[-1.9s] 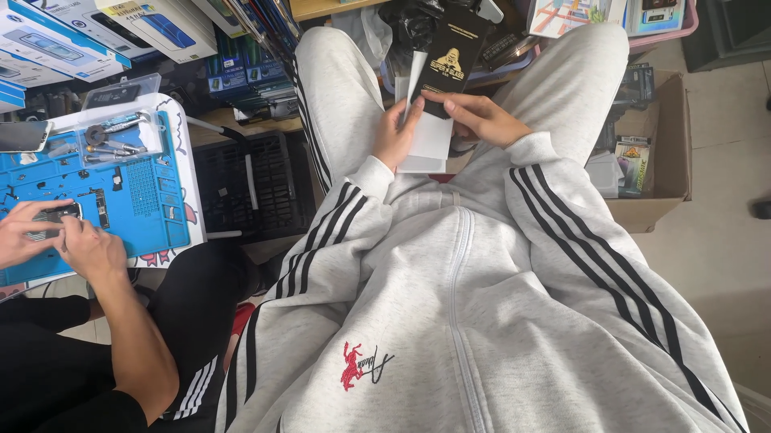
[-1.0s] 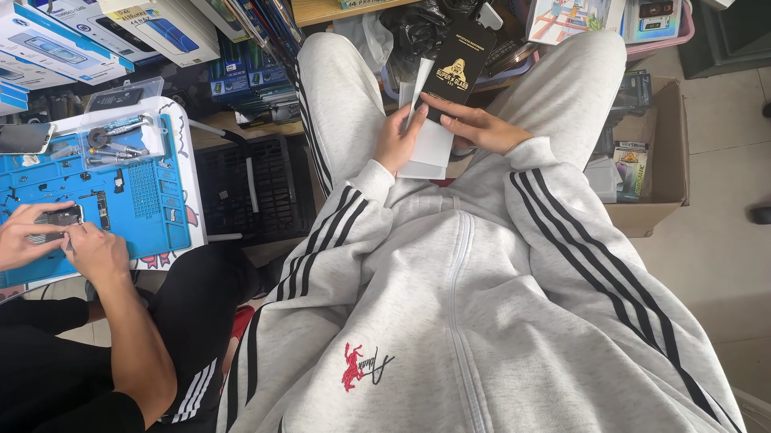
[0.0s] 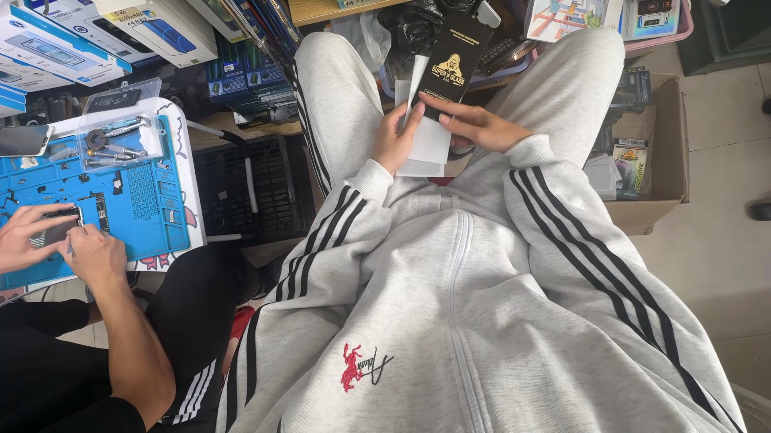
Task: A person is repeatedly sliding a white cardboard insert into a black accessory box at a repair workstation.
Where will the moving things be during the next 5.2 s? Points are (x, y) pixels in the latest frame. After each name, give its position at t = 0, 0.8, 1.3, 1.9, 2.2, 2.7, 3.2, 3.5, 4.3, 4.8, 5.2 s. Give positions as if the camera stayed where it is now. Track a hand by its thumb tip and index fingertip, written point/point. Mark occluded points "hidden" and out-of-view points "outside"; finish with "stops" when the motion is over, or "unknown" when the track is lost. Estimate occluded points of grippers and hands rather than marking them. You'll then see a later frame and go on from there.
black screen protector with gold logo: (452, 66) (455, 72) (443, 62) (448, 66) (432, 54) (453, 67) (451, 66) (447, 65) (453, 70) (467, 81) (458, 73)
left hand: (424, 102)/(429, 100) (425, 106)/(433, 111) (419, 98)/(423, 96) (421, 104)/(429, 106) (409, 96)/(415, 108) (424, 106)/(429, 112) (422, 104)/(428, 107) (421, 103)/(427, 107) (426, 107)/(433, 104) (434, 114)/(444, 116) (428, 108)/(436, 113)
right hand: (435, 115)/(418, 93) (459, 83)/(463, 42) (453, 97)/(434, 97) (467, 77)/(470, 38) (440, 121)/(420, 97) (474, 72)/(460, 54) (444, 112)/(433, 74) (442, 118)/(422, 99) (440, 121)/(431, 80) (480, 67)/(474, 40) (447, 104)/(442, 62)

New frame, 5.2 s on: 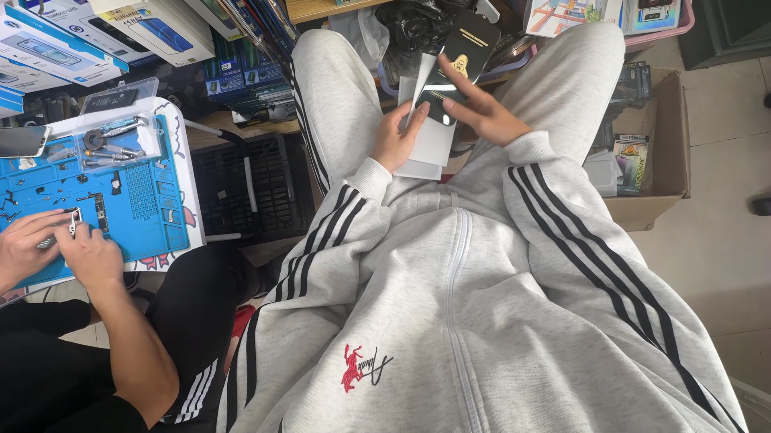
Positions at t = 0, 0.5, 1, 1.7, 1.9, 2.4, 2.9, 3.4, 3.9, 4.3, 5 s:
black screen protector with gold logo: (457, 69) (456, 66) (458, 71) (442, 59) (457, 69) (463, 76) (486, 60) (492, 45) (479, 52) (475, 57) (443, 77)
stack of white sleeves: (418, 172) (419, 170) (417, 172) (417, 165) (418, 172) (422, 177) (408, 97) (412, 94) (413, 93) (412, 93) (405, 91)
left hand: (427, 105)/(435, 110) (427, 101)/(434, 97) (426, 104)/(435, 107) (418, 99)/(425, 99) (426, 104)/(434, 107) (431, 105)/(440, 105) (426, 106)/(426, 123) (432, 109)/(428, 130) (434, 111)/(429, 130) (432, 110)/(441, 110) (426, 103)/(431, 111)
right hand: (446, 101)/(441, 58) (445, 101)/(430, 79) (467, 71)/(475, 28) (461, 82)/(447, 68) (485, 57)/(511, 13) (478, 65)/(472, 61) (505, 53)/(504, 56) (512, 46)/(513, 44) (498, 51)/(497, 47) (491, 54)/(487, 47) (456, 89)/(458, 67)

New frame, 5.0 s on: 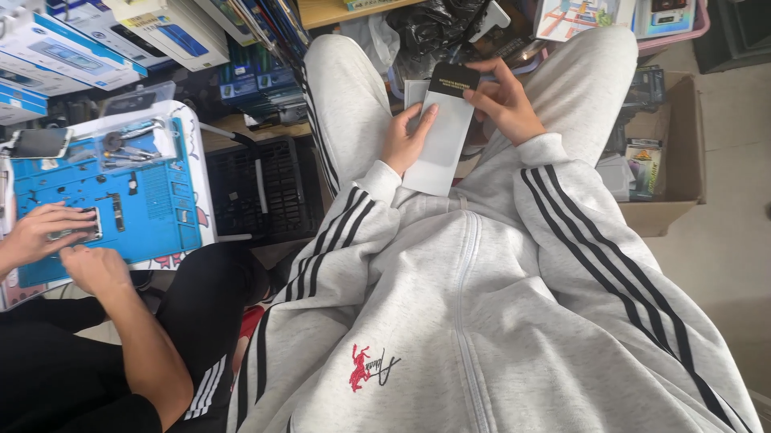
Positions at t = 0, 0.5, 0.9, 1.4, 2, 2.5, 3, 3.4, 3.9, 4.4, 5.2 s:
white paper sleeve: (438, 143) (448, 117) (458, 114) (484, 85) (725, 117) hidden hidden hidden hidden hidden hidden
black screen protector with gold logo: hidden hidden hidden hidden hidden hidden hidden hidden hidden (480, 69) (509, 55)
white paper sleeve: hidden hidden hidden (436, 151) (439, 132) (443, 127) (441, 129) (449, 122) (448, 125) (453, 129) (436, 119)
stack of white sleeves: (414, 95) (419, 97) (425, 98) hidden hidden hidden (415, 90) (422, 91) (427, 91) (432, 94) (413, 94)
left hand: (435, 108)/(441, 116) (440, 113)/(447, 112) (443, 114)/(444, 112) (439, 107)/(446, 117) (442, 104)/(449, 112) (436, 107)/(449, 94) (436, 111)/(428, 87) (447, 113)/(438, 98) (451, 121)/(436, 101) (452, 126)/(433, 104) (429, 103)/(437, 104)
right hand: (465, 93)/(468, 72) (475, 80)/(481, 73) (476, 82)/(477, 70) (493, 89)/(494, 70) (740, 121)/(751, 124) (629, 175)/(626, 177) (477, 73)/(476, 70) (477, 74)/(476, 76) (477, 74)/(477, 82) (489, 67)/(488, 77) (527, 63)/(543, 35)

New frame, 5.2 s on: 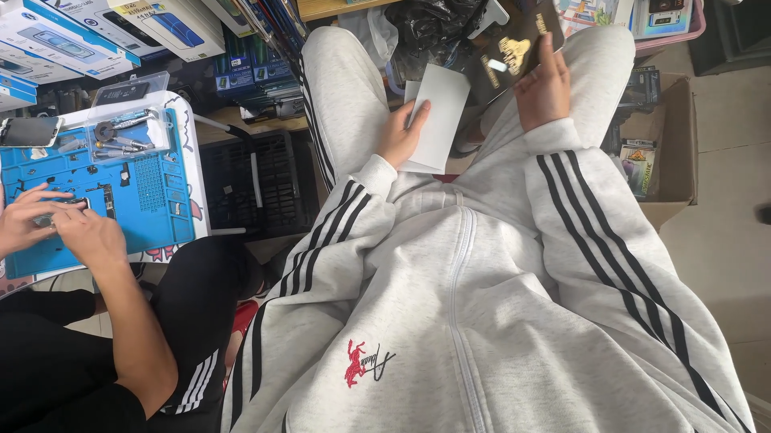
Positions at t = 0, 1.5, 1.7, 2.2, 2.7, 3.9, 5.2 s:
black screen protector with gold logo: (508, 55) (462, 73) (470, 81) (462, 76) (454, 66) (459, 71) (486, 61)
white paper sleeve: (435, 118) (436, 140) (441, 147) (439, 142) (436, 134) (439, 140) (434, 134)
left hand: (428, 102)/(436, 103) (435, 106)/(445, 106) (441, 110)/(448, 118) (435, 106)/(441, 101) (429, 102)/(424, 95) (435, 106)/(444, 105) (429, 101)/(439, 115)
right hand: (526, 63)/(543, 36) (463, 84)/(449, 61) (496, 55)/(498, 22) (483, 63)/(480, 34) (465, 86)/(446, 77) (450, 107)/(433, 80) (494, 59)/(494, 47)

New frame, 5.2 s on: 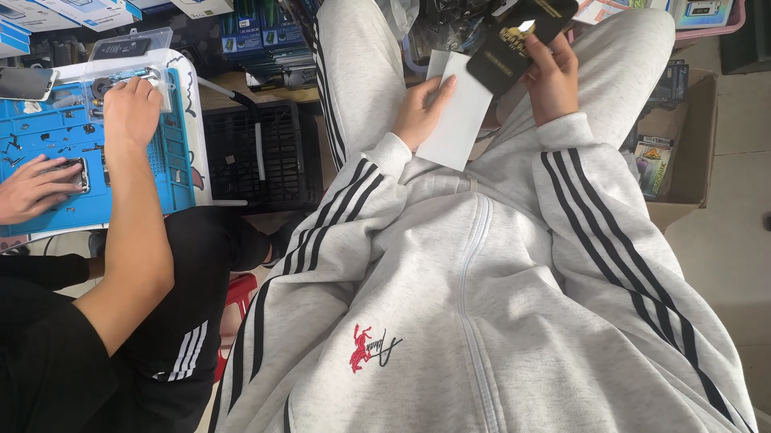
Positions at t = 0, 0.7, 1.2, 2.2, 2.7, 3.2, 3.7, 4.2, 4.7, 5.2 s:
black screen protector with gold logo: (518, 38) (527, 25) (508, 37) (504, 44) (502, 46) (495, 50) (486, 59) (483, 63) hidden hidden
left hand: (453, 79)/(461, 95) (460, 83)/(448, 106) (460, 84)/(459, 102) (462, 87)/(459, 100) (461, 89)/(457, 82) (461, 87)/(462, 95) (460, 86)/(458, 82) (460, 84)/(462, 91) stops
right hand: (527, 37)/(528, 24) (534, 31)/(536, 18) (506, 49)/(505, 32) (520, 40)/outside (515, 46)/(528, 12) (505, 53)/(509, 28) (499, 58)/(498, 43) (497, 61)/(496, 64) (486, 72)/(482, 70) (488, 68)/(494, 78)

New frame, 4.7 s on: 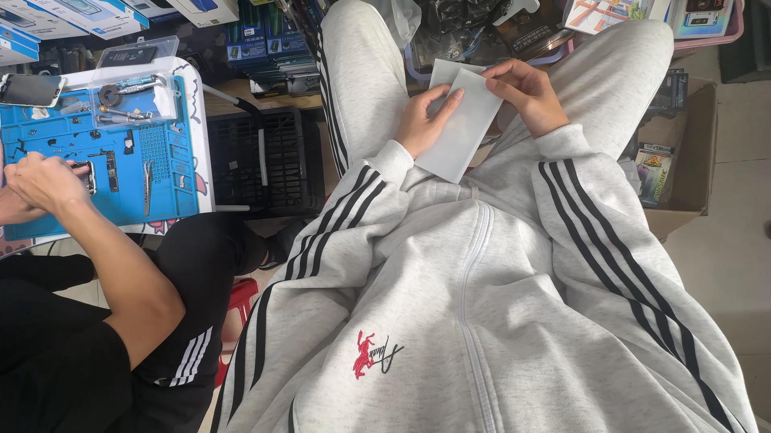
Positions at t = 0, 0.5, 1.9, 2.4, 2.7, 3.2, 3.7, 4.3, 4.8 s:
white paper sleeve: (460, 126) (463, 127) (499, 75) (497, 70) (523, 48) outside hidden hidden hidden
stack of white sleeves: (443, 73) (447, 74) (448, 129) (445, 126) (447, 111) (450, 111) (453, 115) (448, 112) (456, 115)
left hand: (461, 91)/(462, 105) (464, 92)/(465, 105) (463, 93)/(465, 102) (460, 89)/(462, 100) (456, 86)/(466, 91) (456, 88)/(467, 96) (460, 97)/(471, 98) (456, 98)/(431, 53) (466, 107)/(457, 60)
right hand: (487, 81)/(483, 79) (489, 77)/(494, 87) (496, 70)/(490, 69) (484, 85)/(478, 86) (523, 58)/(517, 51) outside (674, 173)/(674, 170) (567, 29)/(559, 33) (495, 68)/(492, 75)

